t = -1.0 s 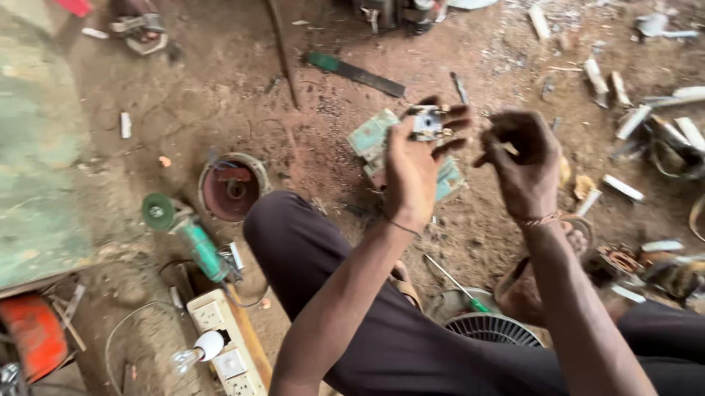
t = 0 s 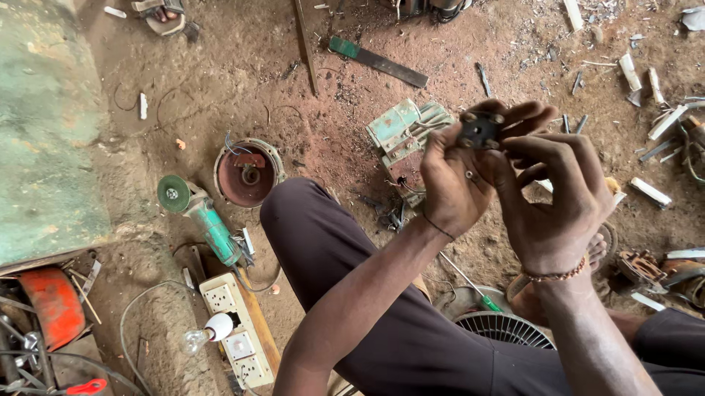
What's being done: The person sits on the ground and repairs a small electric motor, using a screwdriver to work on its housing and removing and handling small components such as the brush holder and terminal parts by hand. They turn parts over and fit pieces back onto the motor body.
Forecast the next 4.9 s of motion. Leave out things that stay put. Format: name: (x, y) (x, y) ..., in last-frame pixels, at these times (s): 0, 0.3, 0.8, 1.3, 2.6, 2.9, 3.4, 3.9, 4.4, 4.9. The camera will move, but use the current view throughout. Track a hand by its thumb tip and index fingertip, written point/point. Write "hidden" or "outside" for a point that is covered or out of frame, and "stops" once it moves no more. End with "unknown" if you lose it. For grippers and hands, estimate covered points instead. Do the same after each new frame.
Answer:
small black terminal block with brass studs: (480, 130) (491, 133) (489, 133) (495, 131) (475, 126) (485, 132) (489, 133) (509, 142) (514, 143) (507, 136)
left hand: (454, 123)/(497, 123) (471, 136)/(502, 130) (472, 132)/(516, 126) (478, 136)/(494, 127) (459, 121)/(479, 111) (469, 130)/(489, 116) (477, 130)/(495, 119) (515, 156)/(524, 132) (503, 154)/(522, 120) (504, 148)/(515, 116)
right hand: (492, 158)/(510, 143) (488, 157)/(495, 150) (499, 158)/(494, 148) (508, 148)/(512, 138) (484, 174)/(487, 157) (503, 154)/(506, 141) (509, 151)/(502, 141) (534, 167)/(529, 145) (541, 167)/(536, 150) (526, 159)/(522, 146)

